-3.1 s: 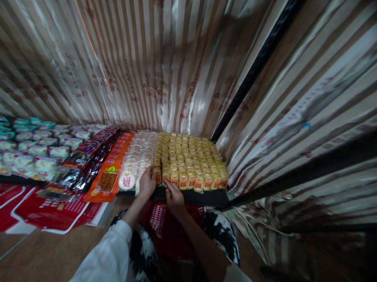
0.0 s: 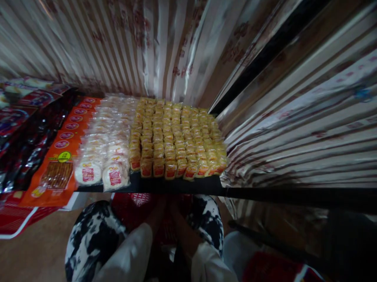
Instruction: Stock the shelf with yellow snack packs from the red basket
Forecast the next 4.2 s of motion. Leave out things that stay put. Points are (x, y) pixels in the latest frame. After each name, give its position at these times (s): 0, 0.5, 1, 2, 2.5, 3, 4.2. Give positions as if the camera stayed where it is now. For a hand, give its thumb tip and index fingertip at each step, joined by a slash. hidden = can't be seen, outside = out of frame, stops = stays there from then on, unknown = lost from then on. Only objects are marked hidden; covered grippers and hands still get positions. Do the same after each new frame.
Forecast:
yellow snack pack: hidden hidden hidden (127, 172) (133, 168) stops

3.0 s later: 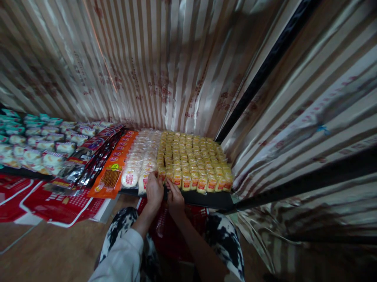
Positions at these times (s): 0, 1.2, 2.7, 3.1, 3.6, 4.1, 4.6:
left hand: (159, 177)/(158, 173) (160, 180)/(159, 177) (166, 182)/(159, 174) stops
right hand: (170, 192)/(167, 179) (168, 190)/(163, 178) (167, 163)/(164, 158) (170, 166)/(162, 162) (166, 165)/(165, 167) (168, 164)/(166, 166) (171, 155)/(169, 155)

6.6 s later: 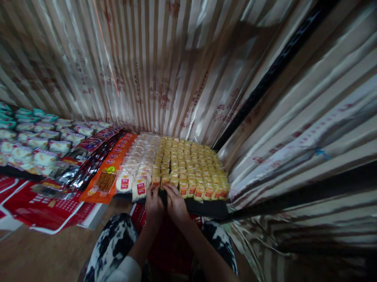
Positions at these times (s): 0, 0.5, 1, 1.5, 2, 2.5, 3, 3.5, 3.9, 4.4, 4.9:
left hand: (157, 195)/(160, 186) (170, 204)/(174, 194) (172, 203)/(176, 190) (171, 205)/(175, 190) (171, 205)/(173, 190) (171, 204)/(173, 189) (170, 204)/(172, 189) (171, 203)/(173, 189) stops
right hand: (170, 196)/(162, 185) (174, 202)/(169, 188) (179, 182)/(174, 174) (176, 169)/(174, 167) (176, 166)/(172, 166) (176, 161)/(174, 161) (177, 156)/(175, 157) (175, 156)/(176, 157) (178, 154)/(176, 155) (178, 154)/(175, 150) (187, 200)/(181, 191)

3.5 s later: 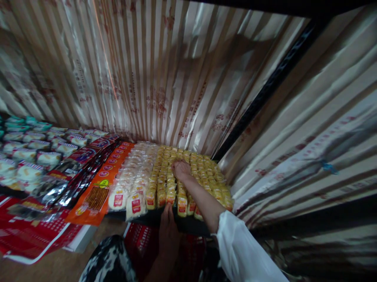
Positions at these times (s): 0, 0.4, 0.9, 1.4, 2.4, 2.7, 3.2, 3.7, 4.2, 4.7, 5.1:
left hand: (169, 222)/(171, 206) (168, 222)/(170, 204) (168, 221)/(170, 204) (170, 220)/(171, 205) (180, 222)/(186, 211) (179, 222)/(185, 210) (179, 221)/(186, 209) (179, 221)/(185, 209) (179, 221)/(186, 209) (180, 224)/(187, 212) (180, 224)/(188, 214)
right hand: (174, 167)/(174, 168) (176, 165)/(174, 166) (177, 166)/(174, 161) (187, 219)/(180, 208) (190, 197)/(184, 191) (183, 191)/(178, 187) (184, 178)/(180, 172) (182, 174)/(178, 170) (181, 168)/(176, 162) (207, 225)/(202, 213) (202, 226)/(197, 210)

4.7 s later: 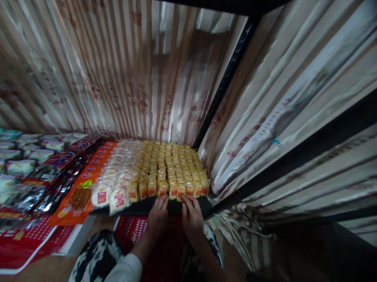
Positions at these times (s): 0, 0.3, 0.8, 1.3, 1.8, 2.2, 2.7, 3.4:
left hand: (163, 207)/(169, 197) (163, 207)/(170, 198) (163, 203)/(168, 195) (175, 211)/(180, 202) (179, 211)/(183, 202) (184, 211)/(187, 199) (182, 209)/(187, 200) (181, 206)/(185, 197)
right hand: (185, 204)/(181, 195) (182, 206)/(177, 193) (180, 207)/(175, 194) (182, 206)/(175, 194) (184, 206)/(179, 191) (186, 199)/(181, 189) (179, 178)/(181, 170) (171, 169)/(173, 163)

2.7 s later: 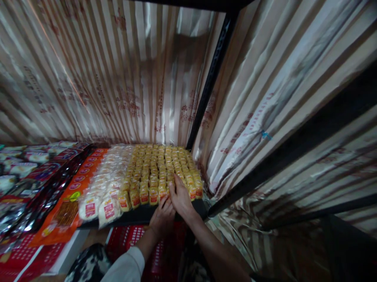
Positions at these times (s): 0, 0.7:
right hand: (171, 182)/(173, 174) (163, 173)/(165, 166)

